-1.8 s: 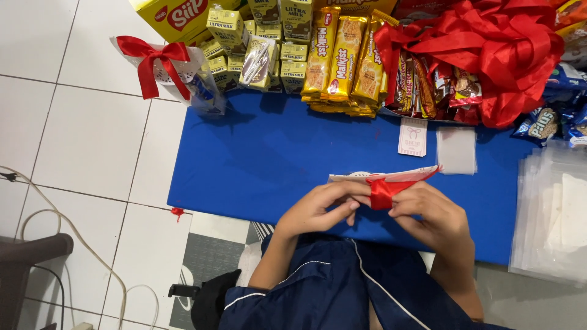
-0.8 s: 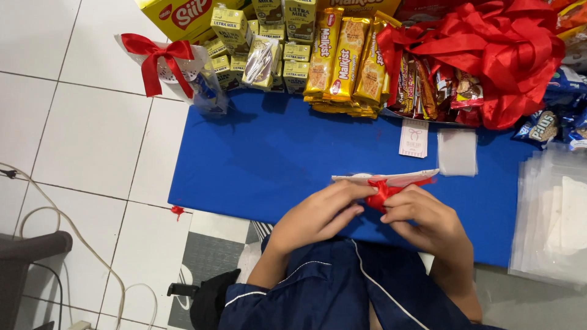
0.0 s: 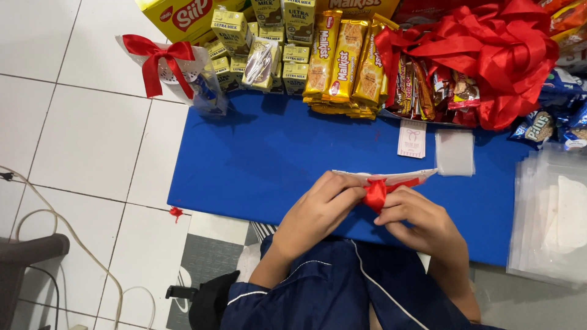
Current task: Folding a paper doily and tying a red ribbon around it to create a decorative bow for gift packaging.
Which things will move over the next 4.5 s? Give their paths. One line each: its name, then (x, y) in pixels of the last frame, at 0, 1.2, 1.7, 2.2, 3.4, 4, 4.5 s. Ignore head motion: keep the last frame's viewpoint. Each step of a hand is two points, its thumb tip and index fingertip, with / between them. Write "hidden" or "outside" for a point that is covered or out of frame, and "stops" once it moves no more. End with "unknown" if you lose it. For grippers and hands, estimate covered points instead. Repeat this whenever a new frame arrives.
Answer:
left hand: (361, 195)/(367, 192) (365, 201)/(390, 201) (366, 204)/(387, 194) (375, 198)/(387, 194) (367, 198)/(384, 188) (345, 192)/(353, 175) (351, 190)/(352, 165)
right hand: (382, 215)/(377, 222) (389, 209)/(392, 209) (390, 209)/(393, 211) (386, 209)/(393, 199) (401, 194)/(401, 201) (412, 185)/(412, 192) (406, 190)/(414, 178)

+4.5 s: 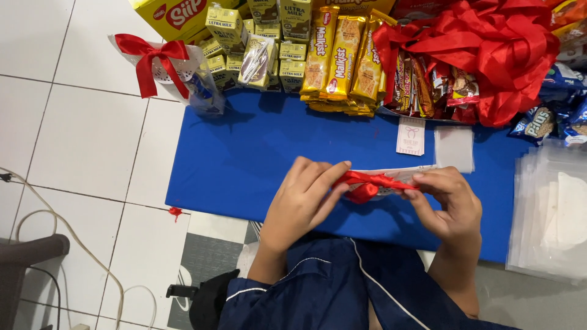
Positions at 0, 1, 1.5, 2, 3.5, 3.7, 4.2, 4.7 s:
red satin ribbon: (371, 182) (386, 183) (387, 179) (392, 189) (382, 187) stops
left hand: (349, 188)/(351, 163) (377, 178)/(372, 177) (377, 176)/(374, 177) (382, 178)/(378, 175) (348, 186)/(364, 184) (350, 183)/(367, 191) (357, 185)/(363, 191) (352, 186)/(359, 188)
right hand: (406, 187)/(414, 175) (394, 188)/(408, 166) (395, 184)/(405, 167) (386, 211)/(385, 205) (393, 200)/(406, 181) (396, 195)/(409, 182) (398, 190)/(412, 179) (410, 186)/(421, 177)

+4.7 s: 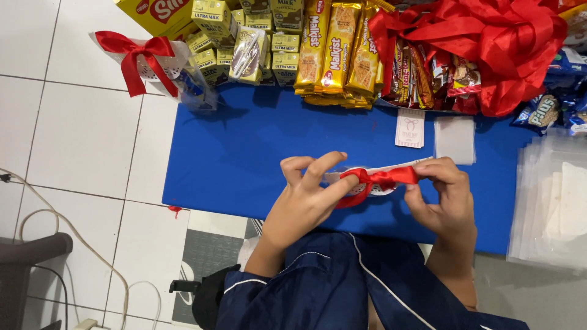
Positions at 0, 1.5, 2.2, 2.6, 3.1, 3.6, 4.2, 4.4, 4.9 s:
red satin ribbon: (374, 179) (396, 158) (391, 165) (378, 178) (375, 173) (372, 173) (391, 164) stops
folded white paper doily: (379, 179) (389, 172) (390, 168) (378, 176) (373, 180) (370, 181) (385, 174) stops
left hand: (347, 181)/(354, 182) (383, 165)/(381, 161) (368, 156)/(379, 167) (360, 184)/(353, 149) (355, 171)/(347, 166) (342, 168)/(330, 167) (377, 162)/(373, 161) stops
right hand: (408, 178)/(419, 169) (396, 184)/(437, 159) (364, 195)/(386, 173) (421, 188)/(442, 157) (401, 166)/(421, 146) (406, 165)/(429, 148) (390, 185)/(441, 147) (394, 172)/(432, 144) (400, 188)/(428, 166)

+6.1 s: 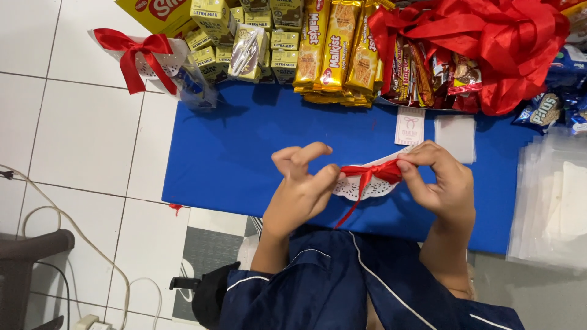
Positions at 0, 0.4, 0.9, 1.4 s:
red satin ribbon: (371, 171) (371, 173) (362, 177) (378, 159)
folded white paper doily: (370, 182) (368, 181) (366, 180) (379, 158)
left hand: (342, 176)/(336, 177) (342, 184)/(331, 186) (334, 177)/(327, 180) (365, 182)/(381, 160)
right hand: (399, 164)/(406, 159) (402, 157)/(404, 156) (424, 149)/(427, 155) (392, 163)/(403, 156)

